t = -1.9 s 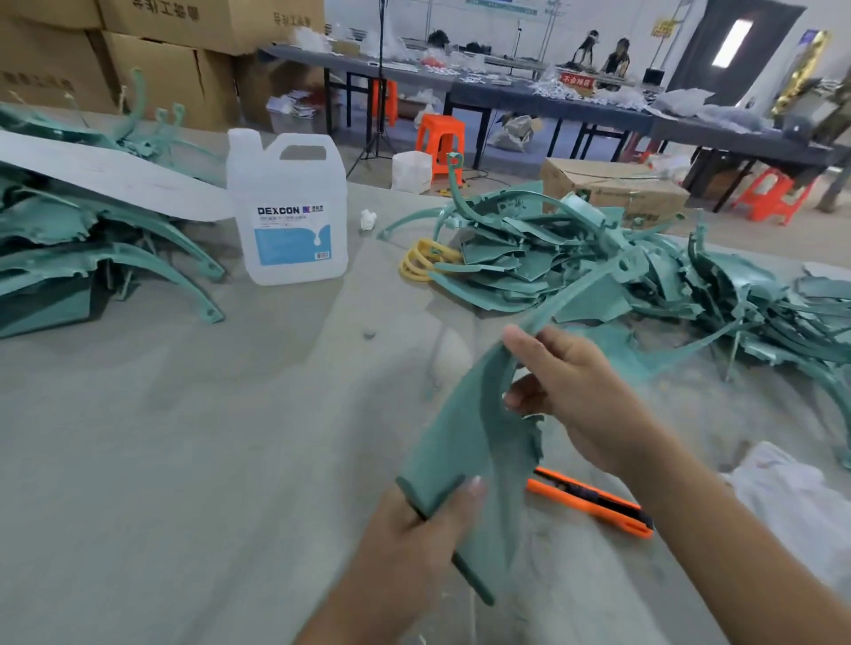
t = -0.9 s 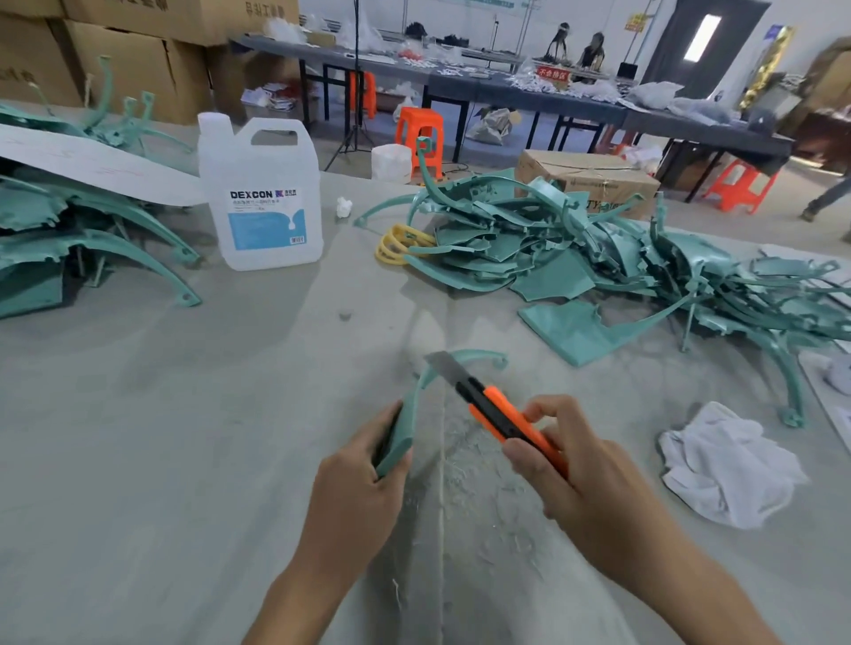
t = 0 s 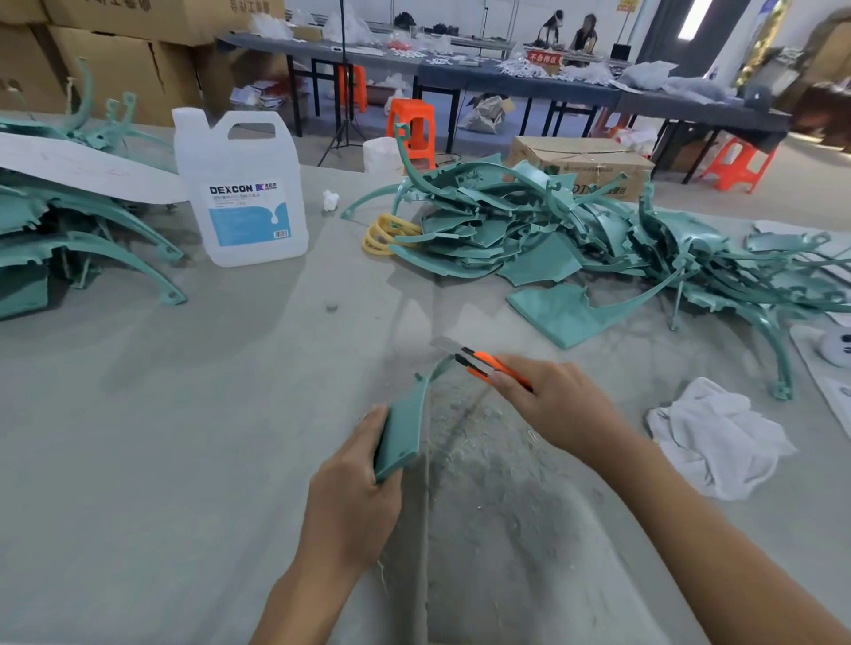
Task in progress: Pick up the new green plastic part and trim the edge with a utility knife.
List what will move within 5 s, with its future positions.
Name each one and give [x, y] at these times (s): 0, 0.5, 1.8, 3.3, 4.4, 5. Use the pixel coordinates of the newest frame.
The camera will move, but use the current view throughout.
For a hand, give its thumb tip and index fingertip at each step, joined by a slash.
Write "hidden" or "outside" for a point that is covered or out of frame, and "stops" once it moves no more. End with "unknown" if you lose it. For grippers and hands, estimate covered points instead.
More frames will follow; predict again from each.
green plastic part with curved arm: [404, 423] [397, 422] [404, 423] [399, 422] [377, 422] [388, 421]
orange and black utility knife: [492, 368] [537, 376] [510, 373] [550, 368] [440, 404] [485, 371]
left hand: [392, 457]/[382, 402] [385, 458]/[384, 397] [394, 460]/[404, 402] [389, 453]/[390, 396] [379, 445]/[393, 398] [380, 449]/[385, 396]
right hand: [493, 372]/[484, 372] [544, 377]/[548, 395] [512, 376]/[515, 383] [555, 368]/[555, 375] [445, 420]/[435, 376] [484, 384]/[477, 355]

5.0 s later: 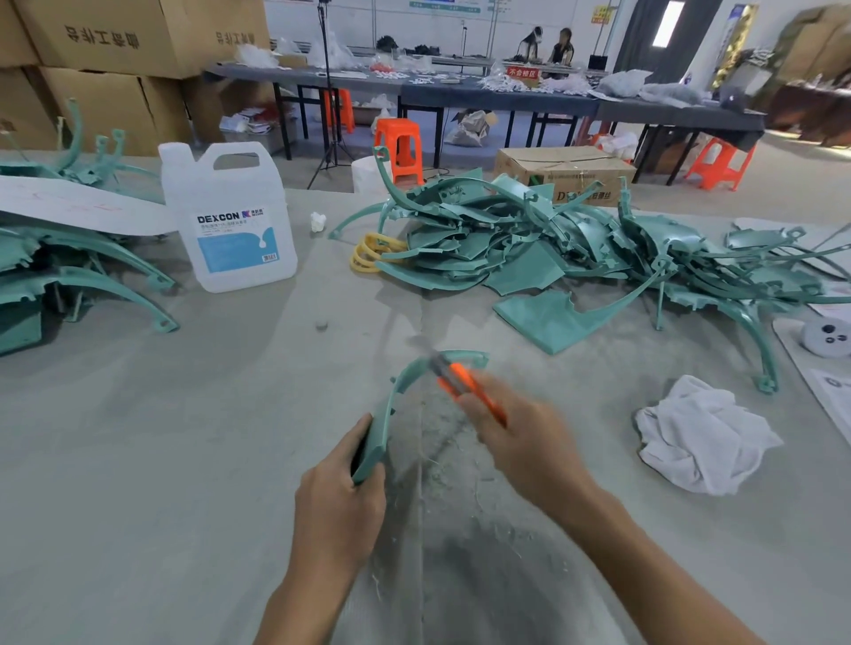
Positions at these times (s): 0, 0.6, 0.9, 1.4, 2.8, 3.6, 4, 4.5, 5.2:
green plastic part with curved arm: [376, 436] [380, 437] [389, 438] [356, 474] [394, 479] [396, 477] [396, 475] [400, 471] [411, 505]
orange and black utility knife: [463, 382] [497, 365] [509, 380] [549, 370] [455, 461] [456, 436] [484, 391] [523, 392] [534, 377]
left hand: [369, 464]/[373, 412] [374, 469]/[380, 413] [378, 471]/[380, 414] [341, 449]/[303, 424] [438, 491]/[372, 461] [441, 491]/[376, 465] [443, 491]/[376, 462] [444, 479]/[383, 441] [478, 368]/[468, 385]
right hand: [467, 394]/[460, 366] [502, 370]/[496, 354] [512, 384]/[511, 391] [550, 373]/[542, 365] [458, 477]/[470, 461] [459, 421]/[480, 430] [500, 395]/[498, 392] [545, 410]/[529, 395] [539, 384]/[538, 378]

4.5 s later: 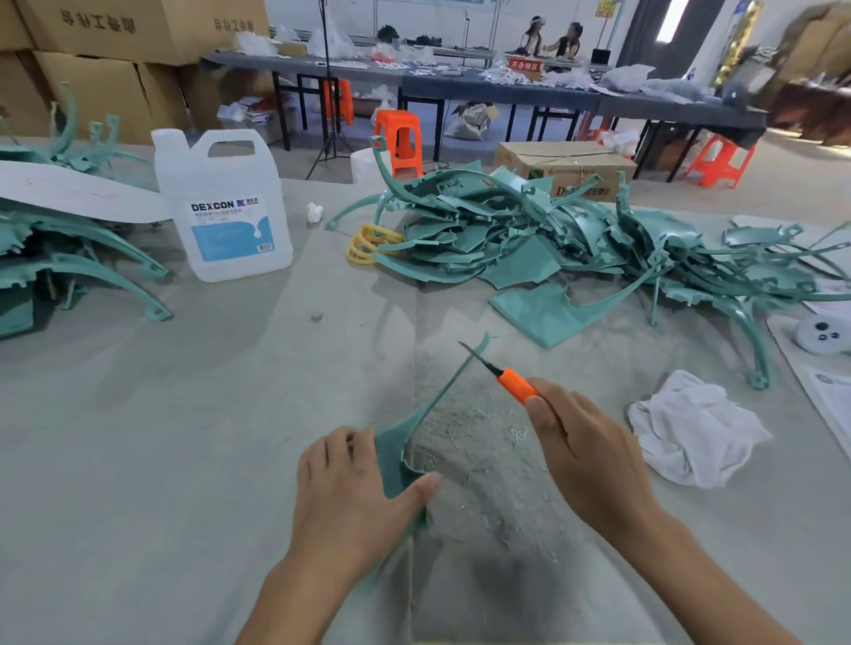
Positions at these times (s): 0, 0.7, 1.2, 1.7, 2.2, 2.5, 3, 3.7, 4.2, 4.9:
green plastic part with curved arm: [392, 461] [403, 495] [400, 490] [404, 494] [409, 498] [409, 499] [409, 499] [415, 497] [419, 498] [423, 497]
orange and black utility knife: [516, 384] [528, 370] [512, 377] [511, 375] [514, 372] [537, 361] [523, 363] [511, 363] [524, 359] [540, 352]
left hand: [436, 470]/[376, 432] [473, 360]/[462, 377] [465, 356]/[455, 380] [465, 353]/[456, 379] [465, 355]/[459, 377] [465, 356]/[460, 378] [464, 356]/[460, 377] [462, 356]/[456, 378] [467, 358]/[458, 379] [465, 344]/[469, 359]
right hand: [537, 402]/[522, 387] [533, 377]/[532, 372] [517, 387]/[522, 393] [513, 390]/[526, 395] [518, 383]/[525, 385] [535, 375]/[537, 379] [530, 371]/[531, 376] [522, 373]/[519, 376] [530, 369]/[529, 391] [546, 363]/[533, 367]

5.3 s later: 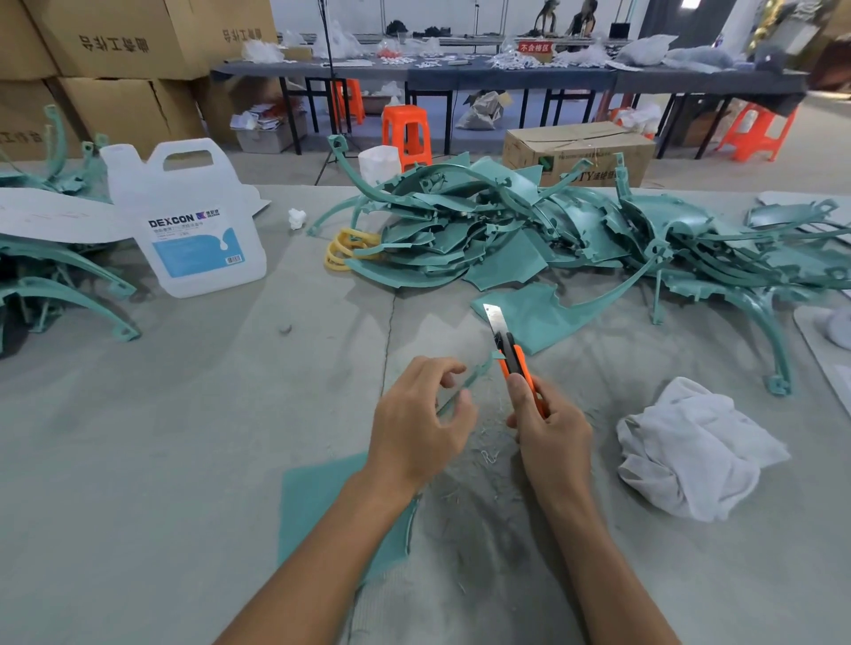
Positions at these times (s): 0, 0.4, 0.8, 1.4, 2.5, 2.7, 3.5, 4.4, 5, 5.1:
green plastic part with curved arm: [326, 503] [330, 496] [331, 495] [368, 495] [368, 477] [368, 477] [366, 475] [362, 481] [373, 414] [373, 403]
orange and black utility knife: [513, 360] [516, 360] [519, 358] [554, 359] [451, 448] [448, 457] [457, 461] [457, 449] [472, 437] [469, 430]
left hand: [461, 386]/[460, 367] [483, 378]/[472, 374] [441, 367]/[446, 359] [379, 509]/[345, 457] [393, 517]/[350, 429] [393, 517]/[348, 429] [393, 518]/[347, 429] [388, 539]/[351, 431] [401, 449]/[354, 378] [401, 436]/[353, 371]
right hand: [520, 374]/[507, 388] [520, 375]/[509, 389] [522, 371]/[509, 382] [559, 375]/[547, 383] [457, 466]/[476, 455] [454, 472]/[473, 462] [468, 472]/[478, 462] [471, 458]/[473, 444] [482, 453]/[485, 447] [479, 447]/[484, 440]

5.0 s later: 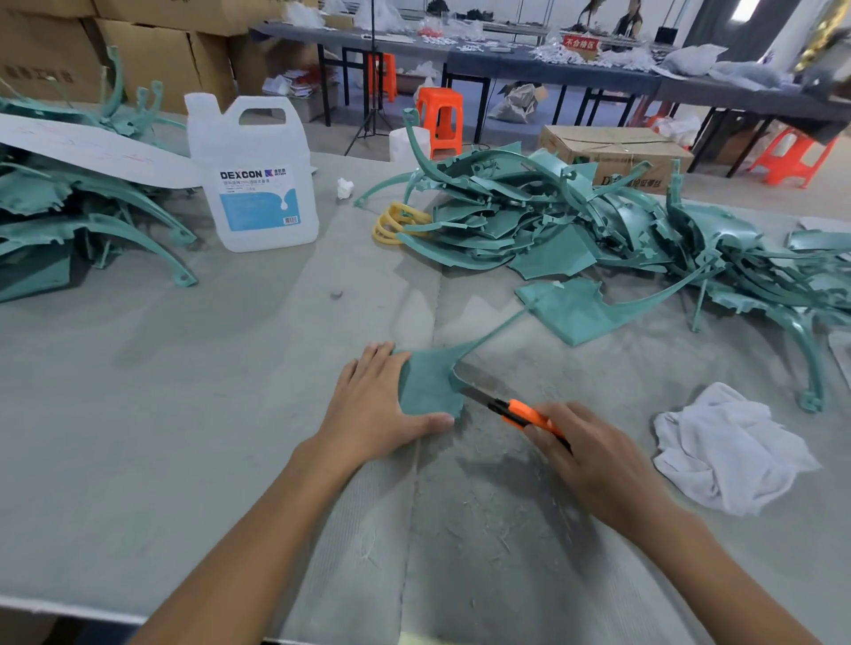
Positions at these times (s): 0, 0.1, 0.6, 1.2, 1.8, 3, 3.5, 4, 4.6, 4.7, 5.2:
green plastic part with curved arm: [425, 382] [425, 372] [425, 370] [425, 371] [425, 372] [425, 372] [427, 382] [423, 356] [418, 353] [422, 352] [423, 344]
orange and black utility knife: [521, 414] [518, 407] [507, 402] [515, 397] [508, 391] [505, 413] [518, 402] [482, 397] [471, 382] [492, 367] [499, 358]
left hand: [454, 416]/[406, 347] [453, 404]/[405, 340] [451, 402]/[403, 340] [449, 403]/[402, 341] [447, 401]/[404, 339] [446, 402]/[403, 343] [439, 436]/[403, 354] [426, 383]/[400, 352] [413, 370]/[399, 348] [418, 373]/[401, 349] [413, 363]/[410, 357]
right hand: [532, 428]/[531, 424] [529, 423]/[531, 418] [517, 412]/[522, 413] [525, 410]/[530, 410] [519, 402]/[524, 401] [517, 421]/[524, 414] [531, 412]/[544, 415] [492, 414]/[492, 420] [479, 398]/[480, 408] [493, 378]/[494, 387] [499, 366]/[502, 376]

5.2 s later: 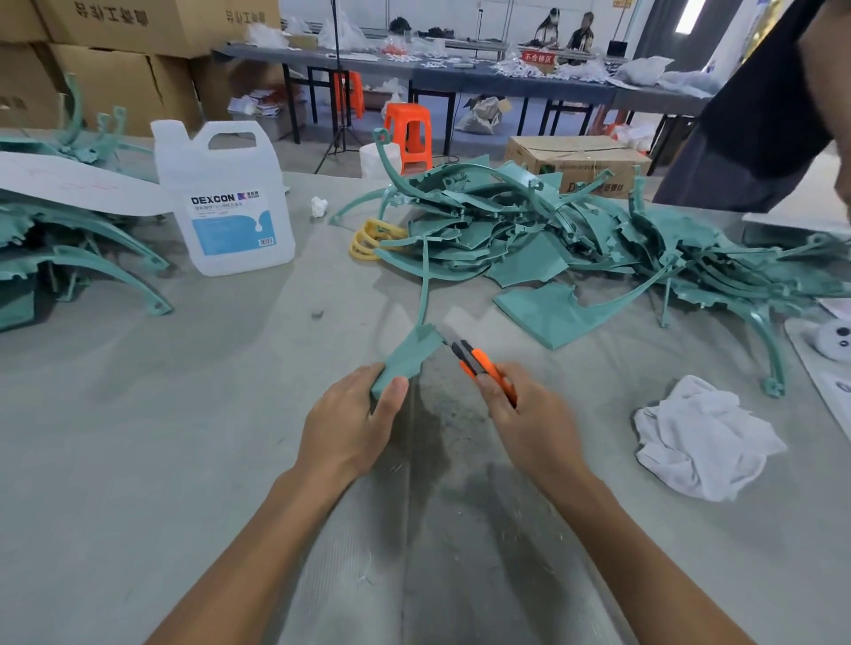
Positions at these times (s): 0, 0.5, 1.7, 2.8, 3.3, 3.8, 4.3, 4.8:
green plastic part with curved arm: [407, 358] [409, 357] [420, 360] [433, 366] [368, 392] [343, 372] [366, 385] [291, 336]
orange and black utility knife: [481, 366] [474, 365] [484, 389] [532, 371] [490, 377] [430, 463] [486, 369] [416, 478]
left hand: [398, 377]/[394, 370] [399, 375]/[395, 368] [405, 381]/[394, 374] [432, 400]/[447, 389] [356, 401]/[363, 405] [323, 374]/[333, 392] [338, 388]/[346, 379] [287, 364]/[304, 370]
right hand: [482, 374]/[485, 384] [472, 375]/[476, 384] [485, 410]/[477, 398] [485, 383]/[502, 379] [491, 396]/[486, 396] [434, 487]/[422, 454] [481, 381]/[473, 356] [424, 495]/[404, 442]

